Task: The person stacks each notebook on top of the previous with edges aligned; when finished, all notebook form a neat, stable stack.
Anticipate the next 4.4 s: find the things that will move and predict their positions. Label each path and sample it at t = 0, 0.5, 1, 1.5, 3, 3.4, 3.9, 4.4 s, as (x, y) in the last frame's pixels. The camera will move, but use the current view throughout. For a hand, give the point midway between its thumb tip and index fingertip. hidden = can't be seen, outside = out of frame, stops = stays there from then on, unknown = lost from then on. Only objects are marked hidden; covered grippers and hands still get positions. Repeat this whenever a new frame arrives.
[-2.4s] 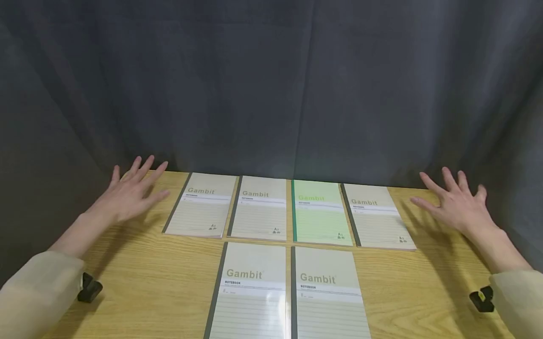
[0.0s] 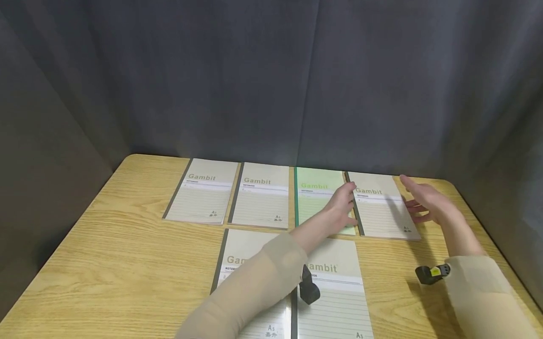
beige Gambit notebook: (382, 204) (383, 203) (381, 195) (338, 188) (324, 198) stops

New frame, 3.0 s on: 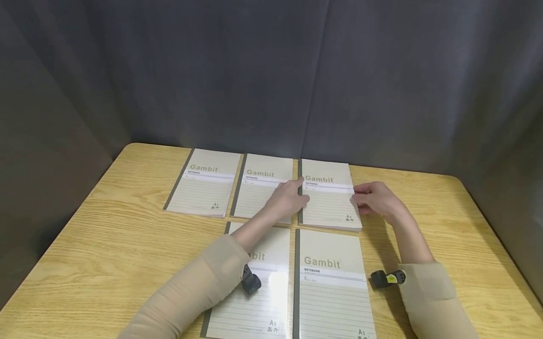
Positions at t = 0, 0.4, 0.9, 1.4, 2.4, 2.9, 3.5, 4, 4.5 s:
beige Gambit notebook: (333, 283) (333, 283) (333, 283) (333, 283) (333, 283) (333, 283) (333, 283) (332, 284) (336, 271)
left hand: (304, 186) (306, 187) (310, 181) (310, 179) (300, 187) (298, 221) (300, 226) (302, 230) (299, 231)
right hand: (348, 192) (348, 191) (350, 184) (347, 184) (370, 190) (373, 218) (361, 234) (360, 244) (361, 238)

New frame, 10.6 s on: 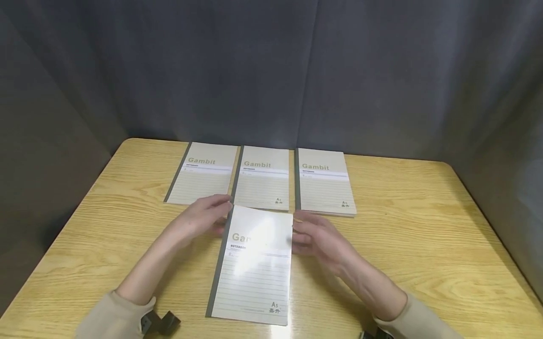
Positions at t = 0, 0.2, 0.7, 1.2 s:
left hand: (234, 199) (234, 204) (238, 210) unknown

